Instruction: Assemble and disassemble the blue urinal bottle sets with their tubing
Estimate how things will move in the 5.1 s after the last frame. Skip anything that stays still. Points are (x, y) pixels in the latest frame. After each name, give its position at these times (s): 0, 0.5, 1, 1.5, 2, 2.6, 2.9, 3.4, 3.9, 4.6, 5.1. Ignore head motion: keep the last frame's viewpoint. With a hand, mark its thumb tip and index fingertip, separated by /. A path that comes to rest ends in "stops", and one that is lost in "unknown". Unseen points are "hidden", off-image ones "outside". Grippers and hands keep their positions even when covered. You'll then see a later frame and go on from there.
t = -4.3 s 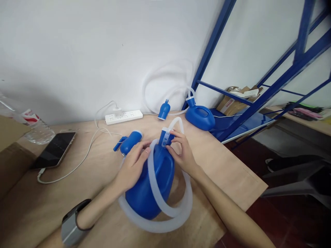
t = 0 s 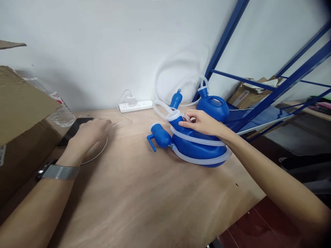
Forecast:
large blue urinal bottle: (199, 145) (190, 125) (181, 133) (190, 132) (189, 134) (184, 129) stops
translucent corrugated tube: (195, 141) (183, 140) (174, 139) (179, 144) (177, 147) (174, 133) (169, 134) (168, 134) (168, 133) (170, 130) (169, 129)
blue receiver cup with handle: (161, 136) (156, 148) (151, 151) (159, 157) (159, 157) (173, 155) (166, 153) (167, 153) (168, 156) stops
translucent lid with strap: (155, 127) (143, 140) (138, 145) (143, 154) (143, 154) hidden hidden hidden hidden hidden hidden
left hand: (108, 128)/(108, 126) (100, 126)/(98, 130) (140, 108)/(136, 107) (169, 130)/(161, 121) (166, 127)/(157, 117) (182, 151)/(171, 145) (175, 161)/(169, 145) (175, 159)/(167, 149) (174, 161)/(169, 147) stops
right hand: (177, 122)/(191, 123) (168, 129)/(166, 121) (168, 134)/(160, 123) (185, 136)/(184, 112) (192, 137)/(191, 115) (180, 152)/(174, 145) (178, 149)/(173, 145) (176, 147)/(170, 144) (178, 142)/(176, 145) (174, 138)/(175, 148) (175, 139)/(176, 149)

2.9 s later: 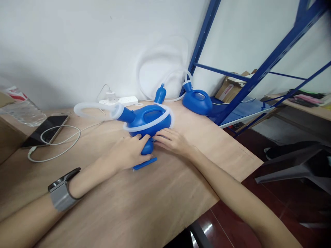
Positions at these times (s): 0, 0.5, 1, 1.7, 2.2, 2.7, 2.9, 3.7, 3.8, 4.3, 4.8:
translucent corrugated tube: (142, 127) (143, 128) (142, 127) (144, 124) (144, 122) (145, 126) (145, 126) (140, 120) stops
blue receiver cup with handle: (144, 148) (145, 148) (147, 150) (147, 150) (148, 150) (149, 151) (148, 151) (138, 152) (139, 152) (144, 149) (144, 154)
translucent lid with strap: hidden hidden hidden hidden hidden hidden hidden (113, 169) (114, 170) (120, 173) hidden
left hand: (152, 155)/(148, 139) (152, 153)/(146, 143) (152, 155)/(149, 141) (151, 154)/(148, 139) (151, 155)/(148, 140) (151, 155)/(150, 141) (151, 156)/(148, 141) (154, 149)/(150, 144) (155, 149)/(150, 144) (157, 151)/(154, 143) (150, 160)/(142, 144)
right hand: (155, 143)/(152, 139) (154, 141)/(150, 139) (156, 136)/(155, 139) (152, 133)/(154, 143) (153, 133)/(155, 143) (153, 132)/(159, 143) (153, 131)/(159, 142) (152, 139)/(149, 136) (154, 142)/(149, 135) (156, 142)/(151, 136) (153, 135)/(153, 143)

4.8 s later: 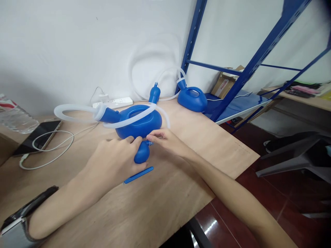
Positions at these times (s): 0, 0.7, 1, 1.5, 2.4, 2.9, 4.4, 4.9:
translucent corrugated tube: (129, 121) (125, 117) (124, 117) (124, 117) (126, 117) (122, 120) (118, 123) (109, 127)
blue receiver cup with handle: (139, 155) (134, 155) (134, 153) (136, 154) (128, 145) (139, 153) (153, 163) (156, 162)
translucent lid with strap: hidden hidden hidden hidden (101, 171) (131, 176) (156, 190) (162, 187)
left hand: (144, 161)/(136, 145) (143, 161)/(135, 154) (142, 161)/(133, 152) (140, 159)/(132, 154) (146, 151)/(135, 144) (145, 130)/(143, 131) (142, 130)/(134, 145) (133, 119)/(133, 133)
right hand: (145, 136)/(146, 144) (145, 140)/(145, 145) (144, 143)/(149, 142) (147, 149)/(150, 144) (151, 141)/(149, 134) (149, 129)/(141, 137) (151, 137)/(137, 137) unknown

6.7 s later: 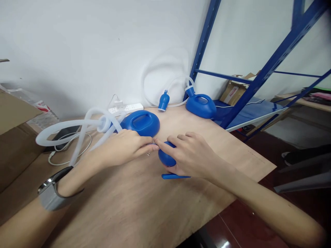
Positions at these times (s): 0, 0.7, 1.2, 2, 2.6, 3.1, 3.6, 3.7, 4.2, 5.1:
translucent corrugated tube: (83, 131) (81, 128) (94, 141) stops
blue receiver cup with handle: (169, 156) (194, 145) (160, 140) (132, 179) (144, 170) (146, 177) (150, 168) (152, 166) (144, 175) (141, 192)
translucent lid with strap: hidden (212, 161) (143, 144) (115, 185) (128, 176) (129, 185) (133, 175) (135, 170) (123, 157) (119, 167)
left hand: (159, 146)/(146, 153) (155, 145)/(149, 141) (152, 153)/(145, 130) (127, 184)/(124, 168) (141, 163)/(140, 155) (141, 164)/(137, 168) (132, 158)/(130, 158) (139, 171)/(139, 151) (129, 160)/(134, 166) (118, 175)/(132, 165)
right hand: (163, 168)/(156, 141) (179, 141)/(178, 137) (167, 125)/(159, 130) (127, 175)/(130, 165) (141, 162)/(138, 160) (140, 168)/(144, 168) (143, 158)/(146, 157) (144, 156)/(145, 154) (139, 160)/(142, 158) (137, 232)/(123, 189)

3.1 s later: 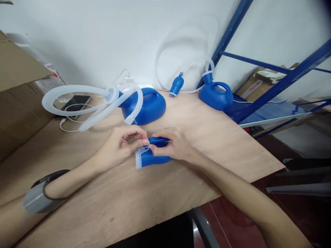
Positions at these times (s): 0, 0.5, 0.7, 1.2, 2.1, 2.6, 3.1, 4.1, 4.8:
blue receiver cup with handle: (155, 154) (159, 147) (161, 145) (153, 152) (151, 165) (141, 149) (149, 148) (161, 135) (168, 135)
translucent lid with strap: (139, 158) (143, 149) (145, 145) (134, 131) (131, 138) (127, 145) (134, 147) (149, 136) (159, 134)
left hand: (152, 140)/(147, 144) (144, 133)/(141, 133) (149, 146)/(150, 129) (140, 134)/(143, 142) (130, 145)/(144, 139) (130, 116)/(124, 136) (144, 113)/(130, 131) (158, 107)/(146, 124) (170, 141)/(153, 127)
right hand: (150, 145)/(153, 146) (153, 136)/(155, 136) (154, 134)/(154, 133) (150, 137)/(152, 135) (147, 197)/(134, 160) (144, 167)/(134, 129) (137, 159)/(139, 133) (151, 145)/(151, 121) (156, 143)/(156, 124)

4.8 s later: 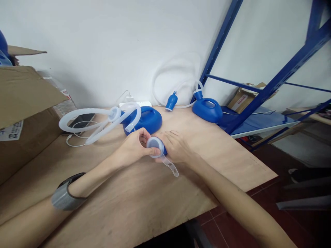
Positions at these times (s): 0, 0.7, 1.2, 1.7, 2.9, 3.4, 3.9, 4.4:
blue receiver cup with handle: (163, 147) (166, 141) (166, 137) (159, 147) (164, 139) (166, 136) (166, 137) (165, 132)
translucent lid with strap: (155, 147) (150, 141) (123, 159) (128, 166) stops
white plastic ring: hidden (161, 140) (162, 136) (153, 147) (157, 136) (160, 133) (158, 135) (153, 138)
left hand: (163, 153)/(150, 140) (162, 146)/(147, 143) (135, 160)/(130, 154) (158, 154)/(159, 153) (159, 140)/(157, 145) (169, 141)/(159, 139) (169, 142)/(158, 143) (161, 131)/(141, 136)
right hand: (153, 155)/(152, 138) (156, 151)/(158, 134) (161, 143)/(161, 127) (152, 154)/(149, 136) (157, 144)/(155, 126) (160, 140)/(158, 124) (159, 141)/(157, 126) (163, 135)/(165, 118)

